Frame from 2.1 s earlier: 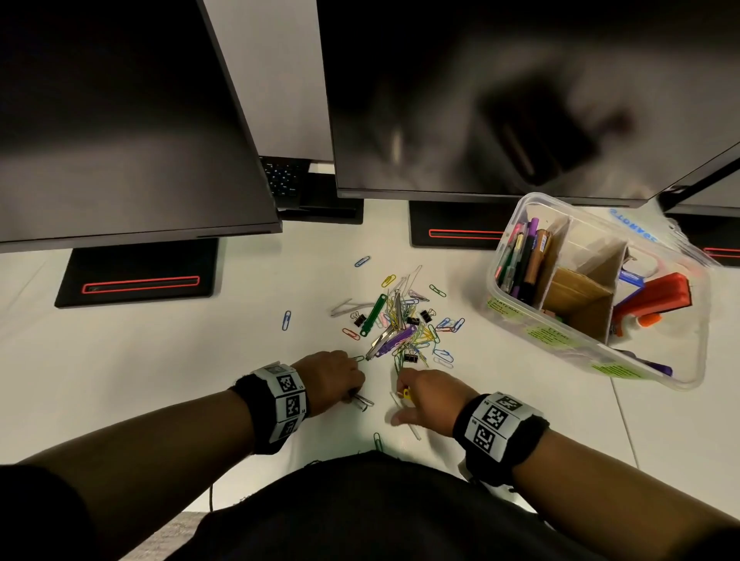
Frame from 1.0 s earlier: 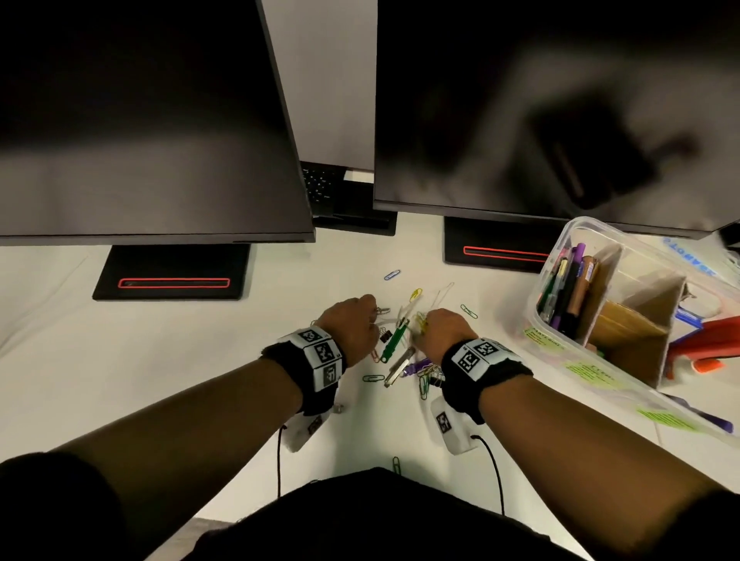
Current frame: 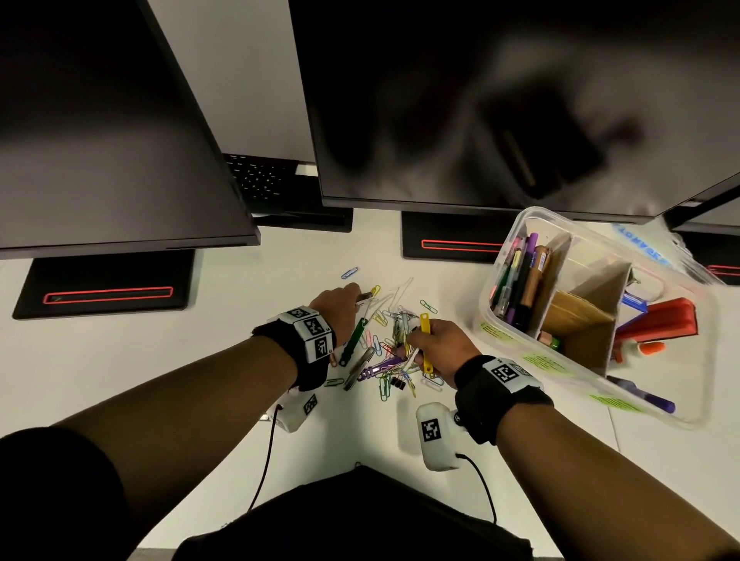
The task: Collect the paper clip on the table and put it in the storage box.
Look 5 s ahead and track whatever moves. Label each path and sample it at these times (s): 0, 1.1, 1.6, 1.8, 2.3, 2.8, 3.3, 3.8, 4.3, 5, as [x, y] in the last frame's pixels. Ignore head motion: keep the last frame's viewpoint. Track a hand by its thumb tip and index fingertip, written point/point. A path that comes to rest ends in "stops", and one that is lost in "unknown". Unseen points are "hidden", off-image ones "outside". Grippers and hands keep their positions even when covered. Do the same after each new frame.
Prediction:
clear plastic storage box: [598, 316] [598, 316] [598, 316] [609, 314] [618, 314] [613, 314] [596, 315] stops
long yellow clip: [427, 342] [652, 231] hidden hidden hidden hidden hidden hidden hidden hidden
bunch of long silver clips: [365, 296] [388, 298] [500, 262] [558, 254] [612, 290] [602, 303] hidden hidden hidden hidden
long purple clip: [380, 368] [380, 368] [380, 368] [380, 368] [380, 368] [380, 368] [380, 368] [380, 368] [369, 346] [320, 311]
left hand: [355, 303]/[353, 299] [388, 301]/[374, 301] [499, 278]/[503, 280] [560, 272]/[549, 268] [597, 292]/[592, 265] [558, 277]/[571, 274] [369, 338]/[371, 329] [373, 365]/[368, 348] [365, 350]/[358, 347] [319, 333]/[331, 328]
right hand: [409, 339]/[409, 345] [620, 230]/[620, 237] [609, 275]/[614, 266] [601, 346]/[599, 332] [599, 389]/[577, 364] [597, 389]/[575, 368] [469, 352]/[459, 349] [432, 317]/[404, 292] [419, 302]/[410, 296] [362, 347]/[352, 332]

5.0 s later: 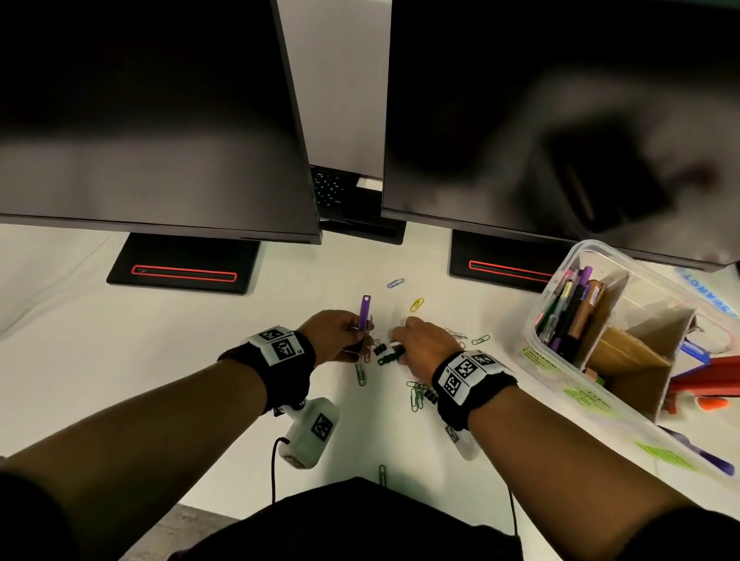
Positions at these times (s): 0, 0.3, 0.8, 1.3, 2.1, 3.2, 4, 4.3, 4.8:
long green clip: [391, 354] [403, 331] [643, 301] hidden hidden [620, 302] stops
long purple clip: [364, 313] [368, 300] [568, 291] [637, 312] hidden hidden hidden hidden hidden
long silver clip: [313, 405] [313, 405] [313, 405] [313, 405] [313, 405] [313, 405] [336, 396] [406, 354] hidden
left hand: [362, 334]/[373, 330] [365, 316]/[380, 316] [544, 302]/[572, 302] [602, 317]/[626, 335] [640, 331]/[653, 303] [393, 487]/[398, 453] [329, 396]/[330, 390] [400, 359]/[405, 345] [366, 356]/[335, 311]
right hand: [398, 354]/[390, 339] [406, 337]/[409, 330] [638, 316]/[621, 314] [681, 355]/[681, 316] [672, 480]/[660, 460] [464, 409]/[485, 374] [380, 389]/[379, 378] [412, 361]/[407, 354] [664, 320]/[674, 314]

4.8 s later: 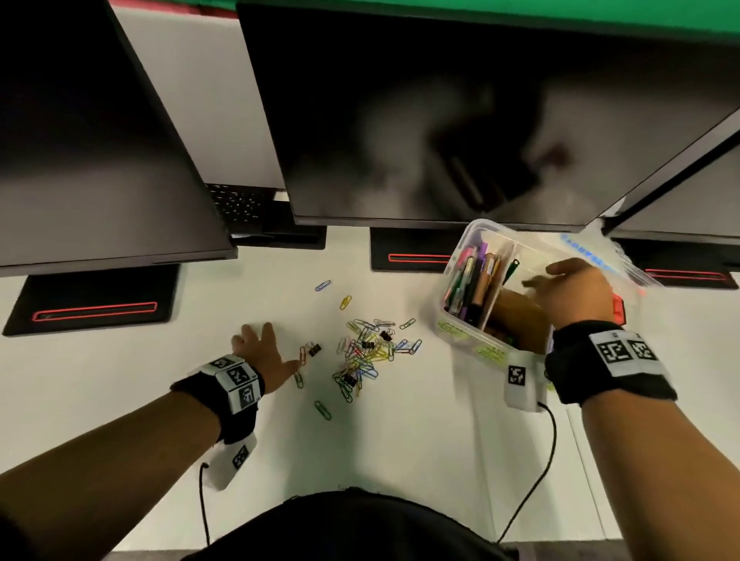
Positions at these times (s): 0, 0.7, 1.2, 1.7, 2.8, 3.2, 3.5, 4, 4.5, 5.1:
bunch of paper clips and binder clips: [367, 349] [367, 349] [362, 362] [358, 371] [343, 367] [350, 361] [370, 343] [481, 272] [544, 255] [528, 272]
left hand: [303, 359]/[267, 322] [358, 315]/[339, 276] [416, 356]/[412, 312] [363, 373]/[366, 357] [336, 416]/[336, 348] [346, 365]/[344, 359] [356, 342]/[366, 337] [448, 275]/[466, 267] [527, 252]/[536, 242] [441, 254]/[450, 251]
right hand: [539, 275]/[546, 270] [471, 305]/[475, 295] [474, 307]/[482, 286] [478, 357]/[491, 332] [345, 404]/[353, 331] [356, 371]/[354, 367] [378, 349]/[368, 343] [480, 279]/[466, 284] [545, 256]/[542, 256] [491, 258]/[479, 266]

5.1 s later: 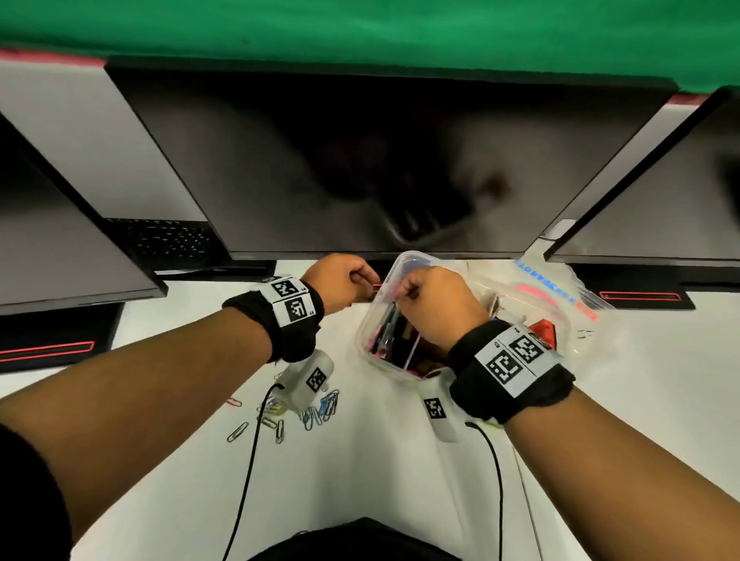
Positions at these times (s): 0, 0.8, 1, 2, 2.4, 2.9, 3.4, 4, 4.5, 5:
bunch of paper clips and binder clips: [452, 302] [446, 320] stops
bunch of colored paper clips: [306, 411] [267, 403] [263, 381] [271, 407] [277, 402] [305, 317] [447, 291] hidden hidden hidden
left hand: [365, 287]/[376, 283] [247, 431]/[247, 384] [268, 399]/[263, 375] [280, 434]/[278, 387] [270, 399]/[274, 396] [309, 319]/[313, 317] [440, 294]/[436, 288] [406, 293]/[418, 288] [261, 404]/[266, 376] [278, 407]/[280, 387]
right hand: [406, 291]/[396, 300] [285, 421]/[296, 373] [269, 407]/[279, 362] [281, 421]/[281, 388] [289, 402]/[291, 401] [320, 317]/[321, 321] [451, 297]/[449, 293] [445, 299]/[433, 303] [322, 401]/[317, 388] [291, 403]/[291, 403]

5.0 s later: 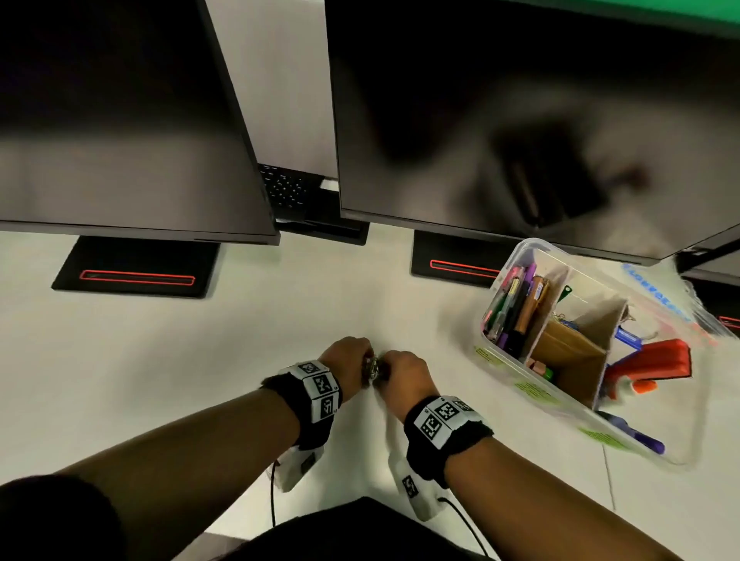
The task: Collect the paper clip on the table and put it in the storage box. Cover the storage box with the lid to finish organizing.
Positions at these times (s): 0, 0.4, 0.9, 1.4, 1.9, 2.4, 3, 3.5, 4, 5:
clear plastic storage box: [592, 349] [592, 349] [592, 349] [592, 349] [592, 349] [592, 349] [577, 346] [558, 337] [542, 339] [535, 335]
clear lid with pink handle: [665, 295] [665, 295] [665, 295] [665, 295] [665, 295] [665, 295] [665, 295] [665, 295] [665, 295] [656, 340]
small bunch of paper clips: [373, 369] [364, 381] [399, 389] [500, 374] [621, 305] hidden hidden hidden hidden hidden
blue paper clip: hidden hidden hidden [427, 416] [436, 413] [426, 409] [414, 404] [418, 413] hidden hidden
left hand: [368, 374]/[368, 354] [327, 352]/[340, 341] [345, 356]/[353, 347] [431, 430]/[428, 389] [430, 403]/[430, 398] [421, 403]/[423, 395] [411, 394]/[414, 391] [414, 406]/[409, 404] [549, 306]/[547, 304] [426, 323]/[464, 294]
right hand: [382, 373]/[380, 373] [369, 381]/[348, 358] [412, 392]/[401, 387] [487, 353]/[474, 348] [616, 296]/[610, 296] [616, 318]/[605, 310] [687, 344]/[693, 326] [658, 336]/[660, 321] [634, 333]/[627, 319] [653, 406]/[641, 389]

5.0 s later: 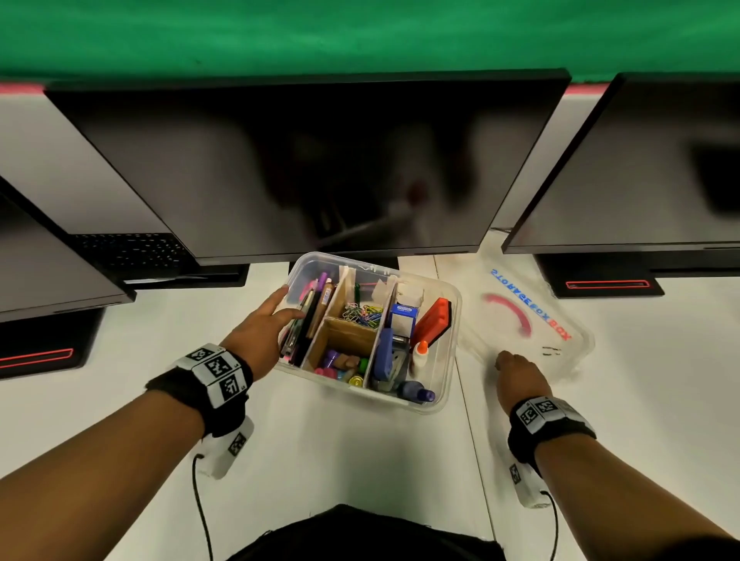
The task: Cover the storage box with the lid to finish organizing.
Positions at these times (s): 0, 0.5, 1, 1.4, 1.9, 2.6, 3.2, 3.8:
clear plastic storage box: [368, 331] [362, 329] [314, 338] [297, 344] [297, 344] [297, 344] [294, 355] [282, 359]
clear lid with pink handle: [518, 315] [506, 308] [383, 264] [258, 317] [290, 324] [300, 331] [295, 344] [283, 349]
left hand: [269, 342]/[305, 309] [275, 342]/[308, 316] [231, 355]/[255, 314] [185, 261]/[179, 243] [220, 280]/[219, 283] [229, 296]/[227, 283] [215, 316]/[208, 300] [269, 444]/[294, 370]
right hand: [506, 373]/[501, 360] [517, 351]/[518, 337] [447, 249]/[447, 238] [336, 237]/[344, 226] [383, 333]/[398, 296] [393, 343]/[406, 318] [390, 335]/[404, 346] [306, 336]/[310, 273]

